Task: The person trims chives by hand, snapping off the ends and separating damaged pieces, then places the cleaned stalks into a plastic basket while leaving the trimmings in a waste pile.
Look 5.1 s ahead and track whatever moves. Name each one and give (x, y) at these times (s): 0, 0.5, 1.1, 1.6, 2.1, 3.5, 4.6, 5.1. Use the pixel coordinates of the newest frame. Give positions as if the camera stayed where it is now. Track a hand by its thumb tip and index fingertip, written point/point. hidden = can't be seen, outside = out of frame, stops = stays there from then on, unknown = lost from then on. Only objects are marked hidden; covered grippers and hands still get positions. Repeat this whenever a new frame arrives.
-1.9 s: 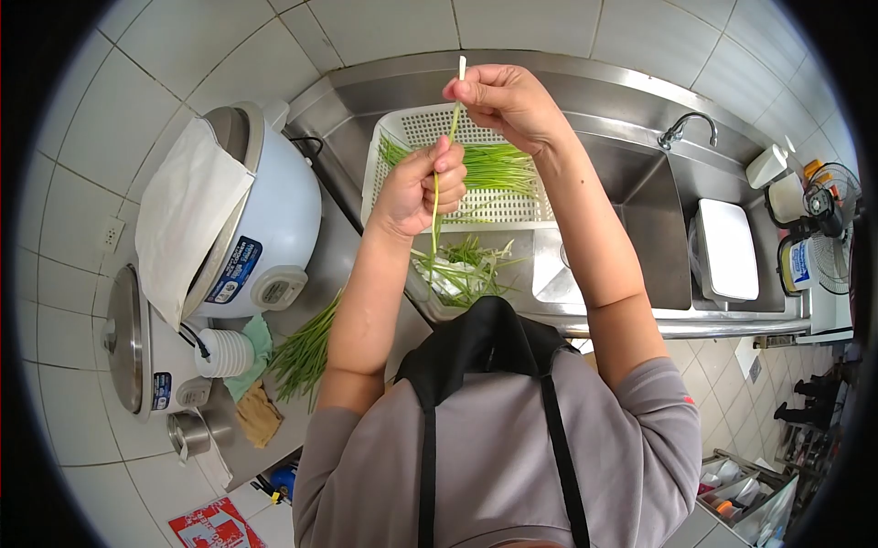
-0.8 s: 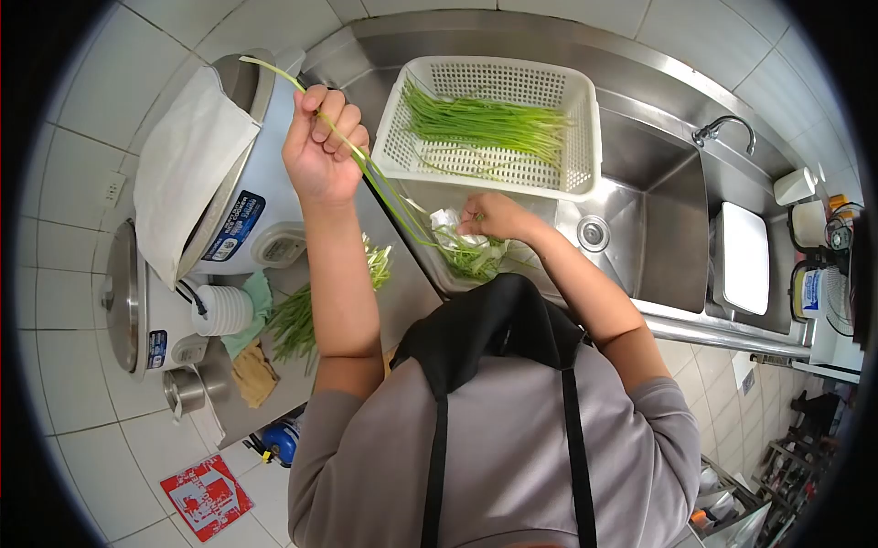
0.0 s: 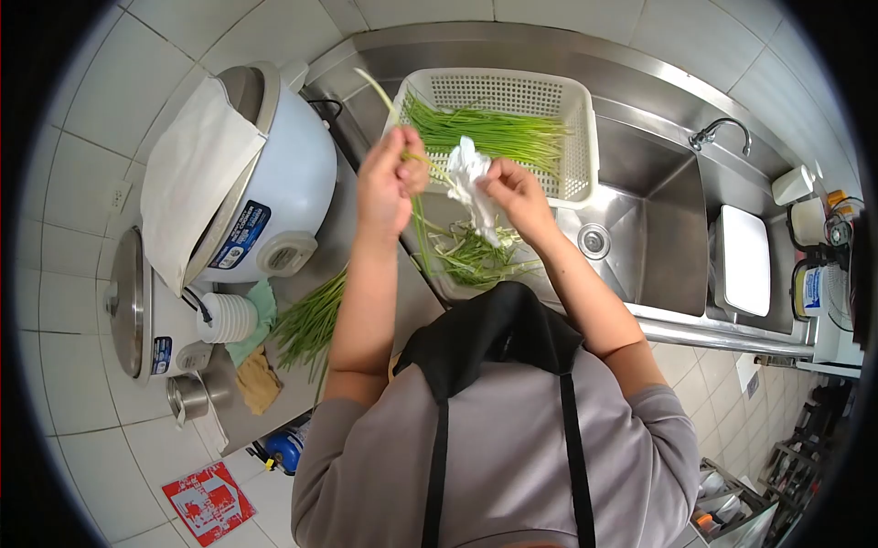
green chive stalk: (409, 159) (484, 192) (491, 206) (395, 144) (363, 149) (428, 173) (405, 225) (448, 227)
crumpled white paper towel: (471, 181) (506, 184) (551, 150) (479, 261) stops
left hand: (392, 128)/(411, 143) (488, 174)/(491, 195) (492, 181)/(484, 210) (365, 99)/(376, 118) (291, 100)/(303, 119) (412, 139)/(431, 137) (411, 192)/(431, 197) (457, 205)/(470, 212)
right hand: (482, 182)/(487, 186) (494, 166)/(487, 162) (540, 113)/(531, 111) (472, 247)/(470, 222) (466, 197)/(458, 205) (456, 190)/(452, 181) (485, 229)/(482, 226) (471, 242)/(464, 232)

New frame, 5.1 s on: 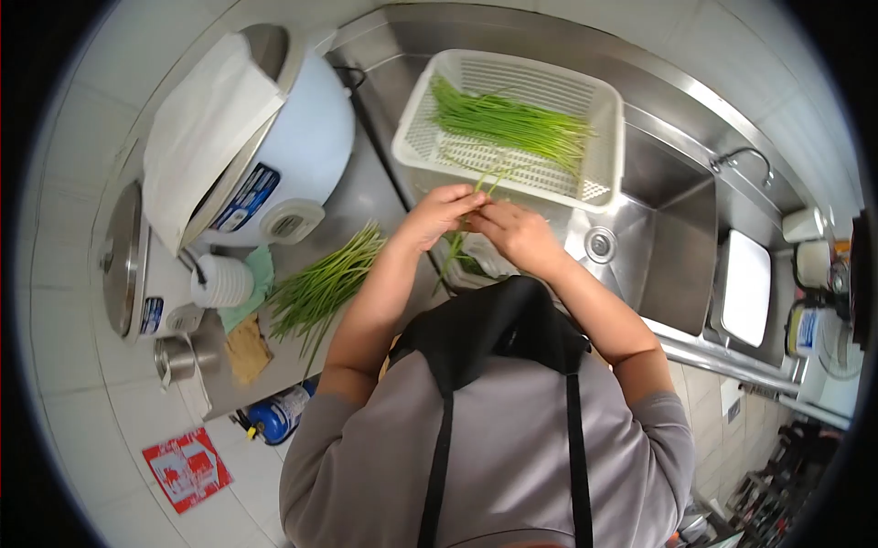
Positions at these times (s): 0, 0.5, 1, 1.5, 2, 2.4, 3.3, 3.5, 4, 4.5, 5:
green chive stalk: (466, 214) (325, 268) hidden hidden hidden hidden hidden hidden hidden hidden hidden
crumpled white paper towel: (487, 258) (487, 258) (483, 245) (483, 246) (482, 246) (491, 245) (483, 260) (484, 226) (501, 245) (491, 246) (491, 246)
left hand: (479, 193)/(490, 202) (333, 269)/(328, 263) (357, 291)/(343, 258) (368, 294)/(347, 254) (464, 236)/(454, 208) (477, 225)/(468, 222) (479, 197)/(492, 214) (474, 185)/(487, 210) (505, 240)/(505, 207) (513, 113)/(511, 95) (530, 86)/(533, 85)
right hand: (488, 233)/(483, 222) (509, 228)/(504, 221) (502, 247)/(509, 244) (506, 251)/(509, 250) (498, 240)/(498, 236) (502, 231)/(501, 217) (487, 247)/(486, 226) (512, 211)/(501, 197) (576, 174)/(576, 169) (584, 82)/(584, 70) (569, 54)/(566, 49)

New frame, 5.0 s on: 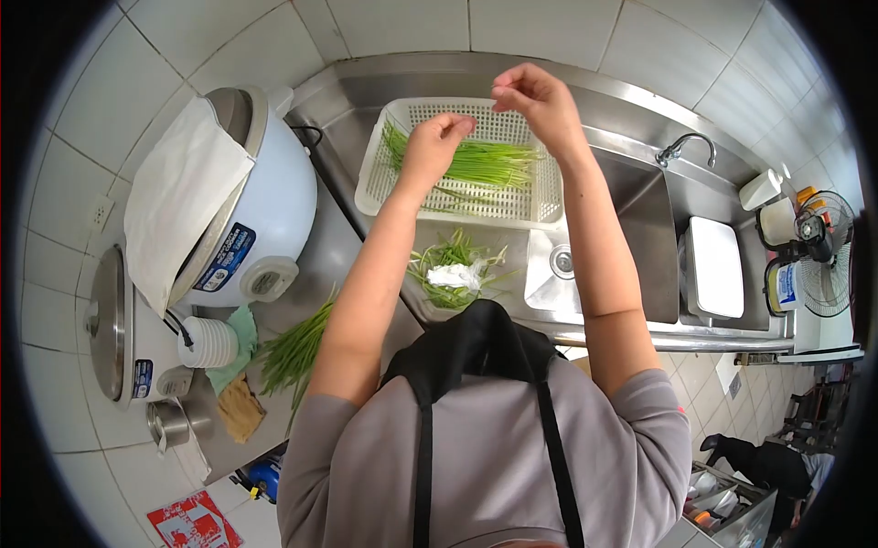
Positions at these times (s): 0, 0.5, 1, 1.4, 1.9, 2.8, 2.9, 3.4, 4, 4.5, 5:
thin chive strand: (473, 116) (434, 228) hidden hidden hidden hidden hidden hidden hidden hidden hidden
green chive stalk: hidden (489, 176) (472, 124) (467, 68) (455, 70) (476, 101) (476, 84) (469, 93) (468, 148) (459, 141) (422, 145)
left hand: (469, 124)/(472, 123) (449, 203)/(444, 196) (475, 126)/(473, 119) (463, 70)/(464, 68) (452, 71)/(453, 73) (479, 71)/(487, 80) (478, 67)/(477, 74) (475, 84)/(480, 94) (467, 123)/(464, 148) (445, 122)/(470, 140) (423, 130)/(437, 148)
right hand: (498, 89)/(495, 85) (502, 194)/(497, 182) (499, 116)/(483, 110) (484, 60)/(483, 55) (492, 68)/(493, 64) (536, 67)/(531, 63) (524, 80)/(525, 76) (551, 44)/(540, 39) (501, 97)/(490, 102) (492, 81)/(494, 98) (575, 78)/(564, 85)

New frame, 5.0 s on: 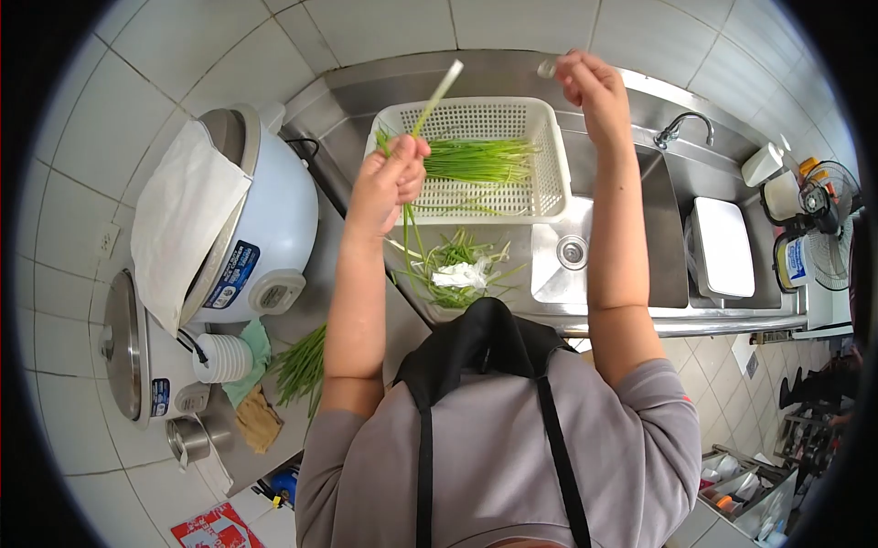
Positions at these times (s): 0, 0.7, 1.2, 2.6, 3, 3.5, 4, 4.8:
green chive stalk: (409, 151) (355, 152) (358, 147) (404, 170) (418, 165) (299, 230) (335, 322) hidden
left hand: (407, 136)/(424, 152) (317, 99)/(346, 93) (316, 93)/(349, 88) (400, 139)/(424, 139) (415, 122)/(442, 131) (316, 220)/(319, 229) (345, 315)/(319, 309) (430, 250)/(429, 241)
right hand: (556, 68)/(546, 76) (462, 242)/(459, 234) (441, 202)/(436, 205) (442, 98)/(438, 104) (441, 69)/(426, 62) (419, 135)/(410, 126) (454, 258)/(447, 254) (519, 183)/(517, 174)

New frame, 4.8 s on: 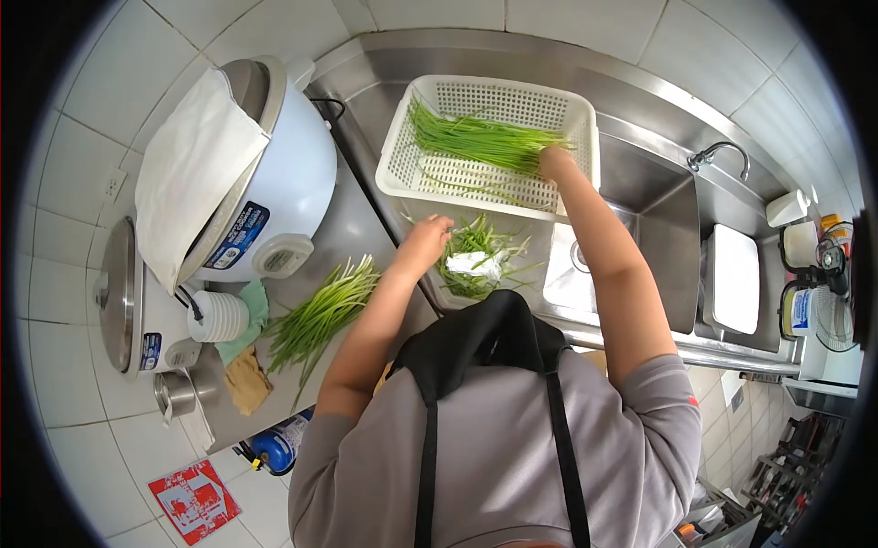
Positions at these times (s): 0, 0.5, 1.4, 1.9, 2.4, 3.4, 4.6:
green chive stalk: hidden (503, 128) (510, 105) (525, 90) (497, 85) (479, 108) (467, 128)
left hand: (449, 234)/(449, 224) (466, 188)/(463, 175) (524, 77)/(520, 67) (463, 87)/(453, 71) (511, 87)/(511, 86) (479, 112)/(484, 110) (491, 122)/(497, 131)
right hand: (547, 178)/(547, 169) (557, 108)/(559, 106) (541, 56)/(536, 37) (587, 24)/(590, 10) (522, 54)/(516, 59) (607, 49)/(598, 55) (616, 57)/(606, 69)

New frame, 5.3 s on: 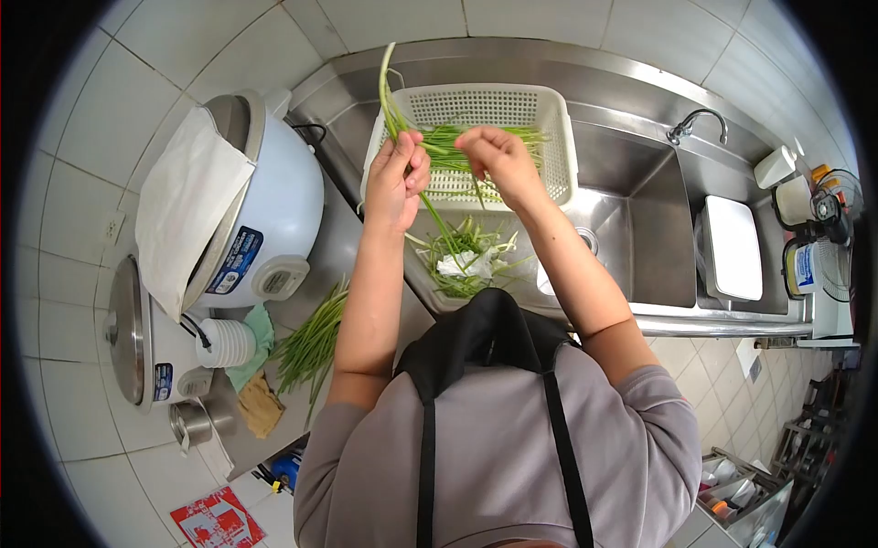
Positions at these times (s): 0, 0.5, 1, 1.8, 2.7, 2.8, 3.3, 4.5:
green chive stalk: (409, 164) (417, 170) (401, 182) (437, 163) (332, 145) (313, 151) (321, 162) (391, 179)
left hand: (397, 133)/(417, 134) (423, 154)/(434, 152) (387, 160)/(404, 167) (434, 167)/(443, 173) (303, 124)/(313, 110) (273, 136)/(283, 121) (281, 145)/(289, 135) (390, 159)/(397, 160)
right hand: (465, 141)/(460, 151) (458, 138)/(458, 146) (453, 222)/(462, 220) (471, 126)/(474, 131) (428, 215)/(425, 222) (440, 199)/(432, 211) (442, 205)/(441, 220) (434, 140)/(430, 134)

